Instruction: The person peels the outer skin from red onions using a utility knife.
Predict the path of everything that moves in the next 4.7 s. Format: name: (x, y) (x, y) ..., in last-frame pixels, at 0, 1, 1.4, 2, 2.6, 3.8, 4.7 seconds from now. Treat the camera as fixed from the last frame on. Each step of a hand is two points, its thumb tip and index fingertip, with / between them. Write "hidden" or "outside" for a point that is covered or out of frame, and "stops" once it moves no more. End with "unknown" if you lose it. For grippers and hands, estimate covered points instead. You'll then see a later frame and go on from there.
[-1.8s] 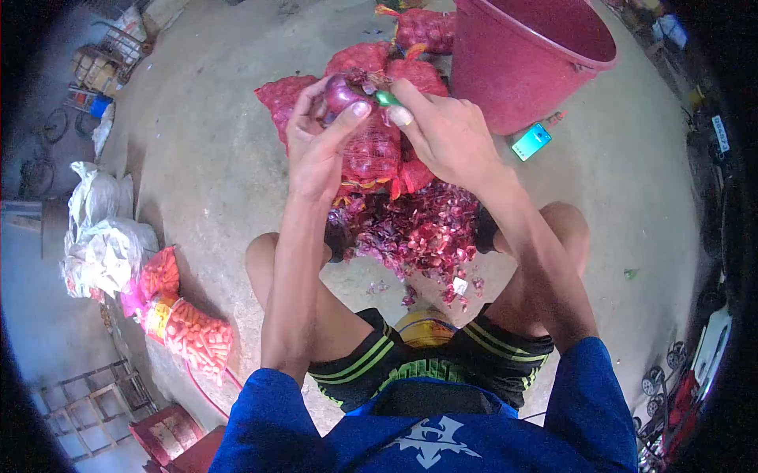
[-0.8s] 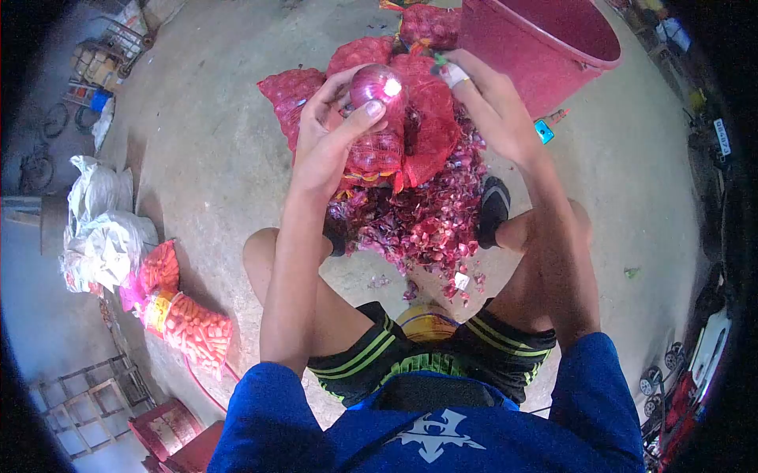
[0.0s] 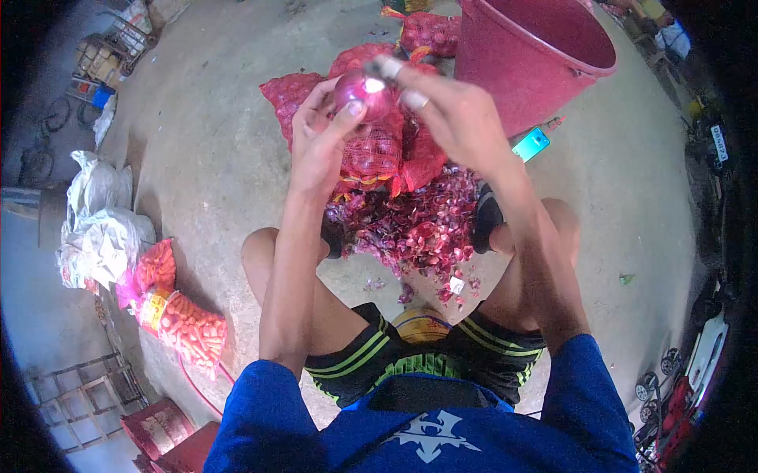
red onion: (365, 96) (353, 91) (332, 84) (330, 73) (334, 79) (327, 70) (351, 81)
green utility knife: (406, 86) (394, 85) (421, 86) (442, 86) (432, 84) (387, 96) (388, 85)
left hand: (354, 103)/(349, 79) (342, 98)/(332, 68) (310, 92)/(328, 62) (320, 87)/(317, 58) (360, 92)/(321, 55) (329, 81)/(311, 60) (350, 88)/(341, 64)
right hand: (413, 103)/(391, 68) (398, 98)/(375, 62) (409, 82)/(388, 49) (437, 87)/(432, 61) (431, 89)/(432, 70) (386, 106)/(388, 82) (399, 97)/(380, 62)

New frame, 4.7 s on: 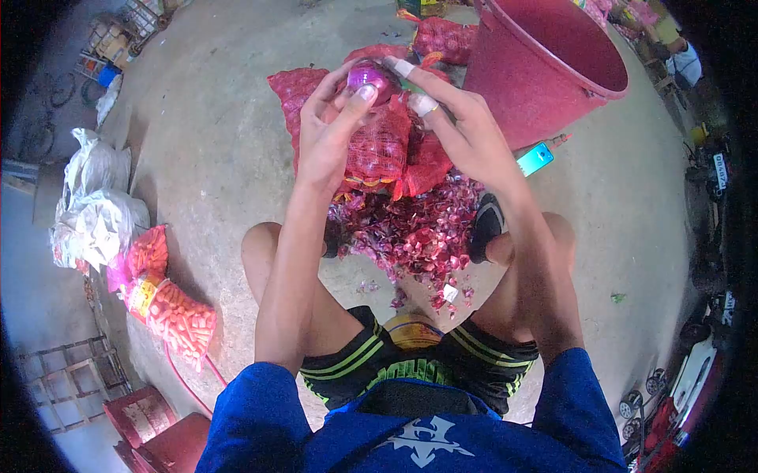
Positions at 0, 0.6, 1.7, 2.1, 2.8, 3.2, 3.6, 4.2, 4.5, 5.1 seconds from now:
red onion: (371, 82) (350, 76) (367, 82) (379, 84) (370, 84) (363, 89) (380, 92) (396, 101) (397, 104) (399, 128)
green utility knife: (410, 90) (430, 100) (430, 103) (427, 108) (409, 99) (432, 113) (438, 104) (458, 79) (456, 91) (459, 75)
left hand: (370, 89)/(361, 63) (347, 88)/(332, 63) (362, 88)/(353, 65) (372, 93)/(364, 68) (358, 92)/(357, 67) (369, 88)/(361, 75) (377, 87)/(377, 83) (417, 111)/(399, 72) (425, 118)/(398, 85) (422, 146)/(401, 112)
right hand: (420, 104)/(404, 66) (430, 108)/(420, 62) (429, 113)/(421, 67) (432, 116)/(415, 63) (421, 118)/(404, 67) (417, 110)/(395, 74) (430, 96)/(414, 67) (427, 98)/(436, 57) (430, 108)/(433, 59) (444, 88)/(447, 51)

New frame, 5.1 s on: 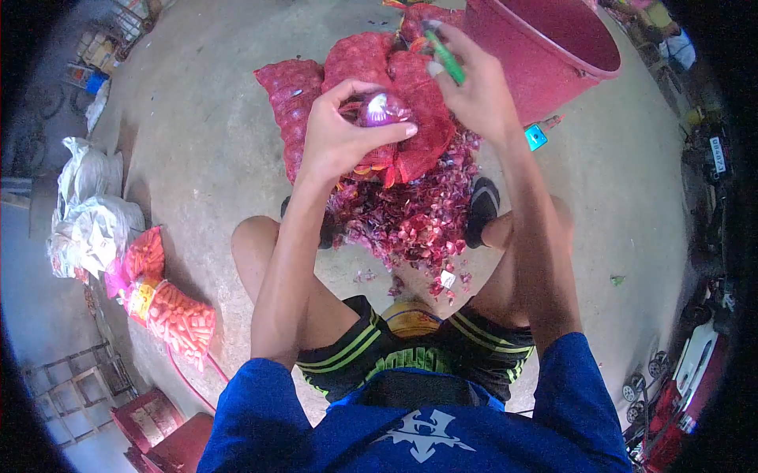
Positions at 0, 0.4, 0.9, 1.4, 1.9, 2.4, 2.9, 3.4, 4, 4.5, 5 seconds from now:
red onion: (384, 112) (364, 105) (386, 124) (356, 92) (359, 85) (357, 82) (325, 74) (324, 71) (330, 70) (358, 76) (373, 74)
green utility knife: (443, 56) (398, 91) (449, 52) (395, 84) (401, 93) (418, 68) (386, 90) (379, 92) (388, 67) (401, 68) (412, 63)
left hand: (408, 129)/(385, 96) (389, 120)/(358, 91) (405, 149)/(396, 105) (375, 109)/(356, 67) (380, 98)/(359, 61) (371, 98)/(350, 60) (319, 72)/(324, 63) (326, 74)/(316, 59) (322, 68)/(321, 61) (357, 89)/(343, 57) (346, 85)/(364, 52)
right hand: (428, 69)/(430, 31) (392, 117)/(382, 69) (439, 73)/(441, 44) (406, 95)/(395, 60) (403, 100)/(384, 71) (427, 80)/(416, 53) (395, 104)/(385, 53) (382, 105)/(395, 43) (404, 76)/(407, 36) (407, 75)/(386, 47) (417, 61)/(405, 43)

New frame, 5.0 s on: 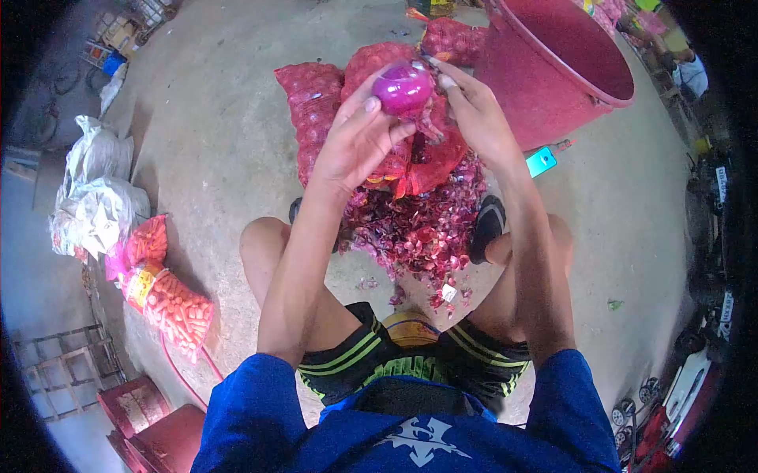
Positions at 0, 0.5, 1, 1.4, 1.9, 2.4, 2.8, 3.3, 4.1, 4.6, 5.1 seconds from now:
red onion: (403, 89) (379, 79) (377, 79) (390, 89) (384, 91) (379, 99) (383, 88) (357, 83) (368, 86) (373, 79) (388, 108)
green utility knife: (438, 80) (442, 105) (444, 106) (442, 85) (440, 108) (442, 77) (454, 79) (422, 108) (414, 97) (448, 68) (467, 88)
left hand: (378, 96)/(395, 65) (369, 83)/(362, 61) (367, 82)/(364, 64) (381, 89)/(377, 66) (369, 86)/(378, 73) (393, 99)/(389, 66) (396, 101)/(381, 64) (383, 98)/(349, 64) (396, 101)/(356, 65) (354, 86)/(366, 66) (412, 128)/(384, 79)
right hand: (444, 79)/(433, 60) (436, 113)/(431, 63) (441, 114)/(433, 67) (442, 103)/(439, 62) (440, 120)/(413, 76) (446, 86)/(434, 57) (453, 86)/(450, 64) (419, 121)/(415, 71) (414, 110)/(401, 72) (448, 79)/(440, 57) (428, 100)/(451, 47)

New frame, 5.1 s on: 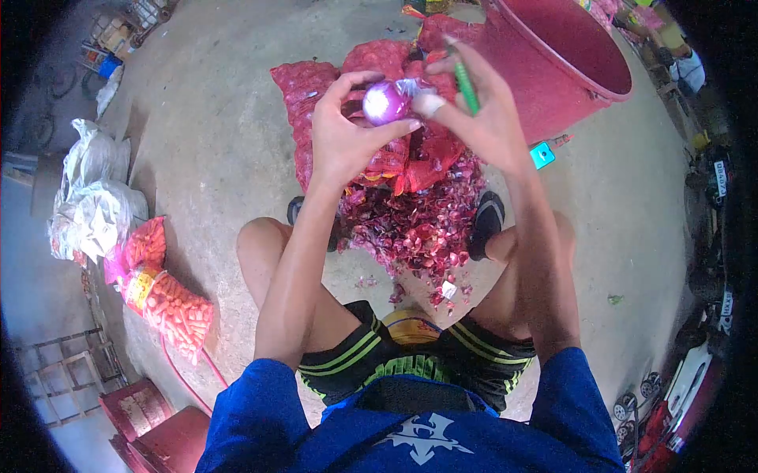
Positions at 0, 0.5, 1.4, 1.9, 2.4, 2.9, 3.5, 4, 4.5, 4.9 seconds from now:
red onion: (385, 104) (393, 100) (361, 74) (367, 82) (364, 77) (371, 89) (372, 79) (374, 77) (376, 82) (382, 78)
green utility knife: (464, 83) (499, 69) (426, 103) (426, 101) (428, 102) (427, 105) (428, 100) (437, 97) stops
left hand: (410, 124)/(381, 75) (406, 122)/(386, 65) (365, 91)/(344, 60) (345, 79)/(354, 65) (375, 97)/(352, 64) (340, 75)/(367, 76) (396, 103)/(368, 64) (361, 82)/(369, 69) (335, 70)/(372, 68) (382, 94)/(367, 62)
right hand: (425, 95)/(448, 42) (474, 76)/(492, 46) (427, 111)/(419, 93) (428, 108)/(415, 86) (428, 110)/(420, 91) (428, 112)/(418, 93) (427, 107)/(419, 87) (434, 104)/(424, 83) (436, 111)/(426, 92) (431, 110)/(420, 90)

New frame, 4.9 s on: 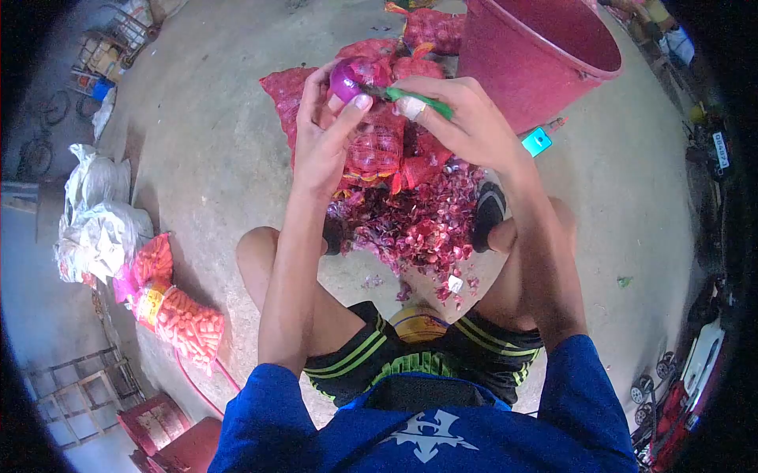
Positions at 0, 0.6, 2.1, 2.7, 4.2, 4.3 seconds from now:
red onion: (358, 80) (357, 88) (344, 84) (360, 95) hidden hidden
green utility knife: (412, 99) (412, 104) (405, 91) hidden (411, 128) (393, 119)
left hand: (358, 97)/(343, 66) (315, 78)/(361, 77) (366, 101)/(327, 62) (374, 125)/(344, 70) (383, 73)/(408, 77) (347, 65)/(383, 63)
right hand: (408, 107)/(397, 88) (411, 113)/(388, 68) (417, 103)/(409, 47) (423, 88)/(430, 63) (528, 105)/(521, 71) (531, 135)/(530, 123)

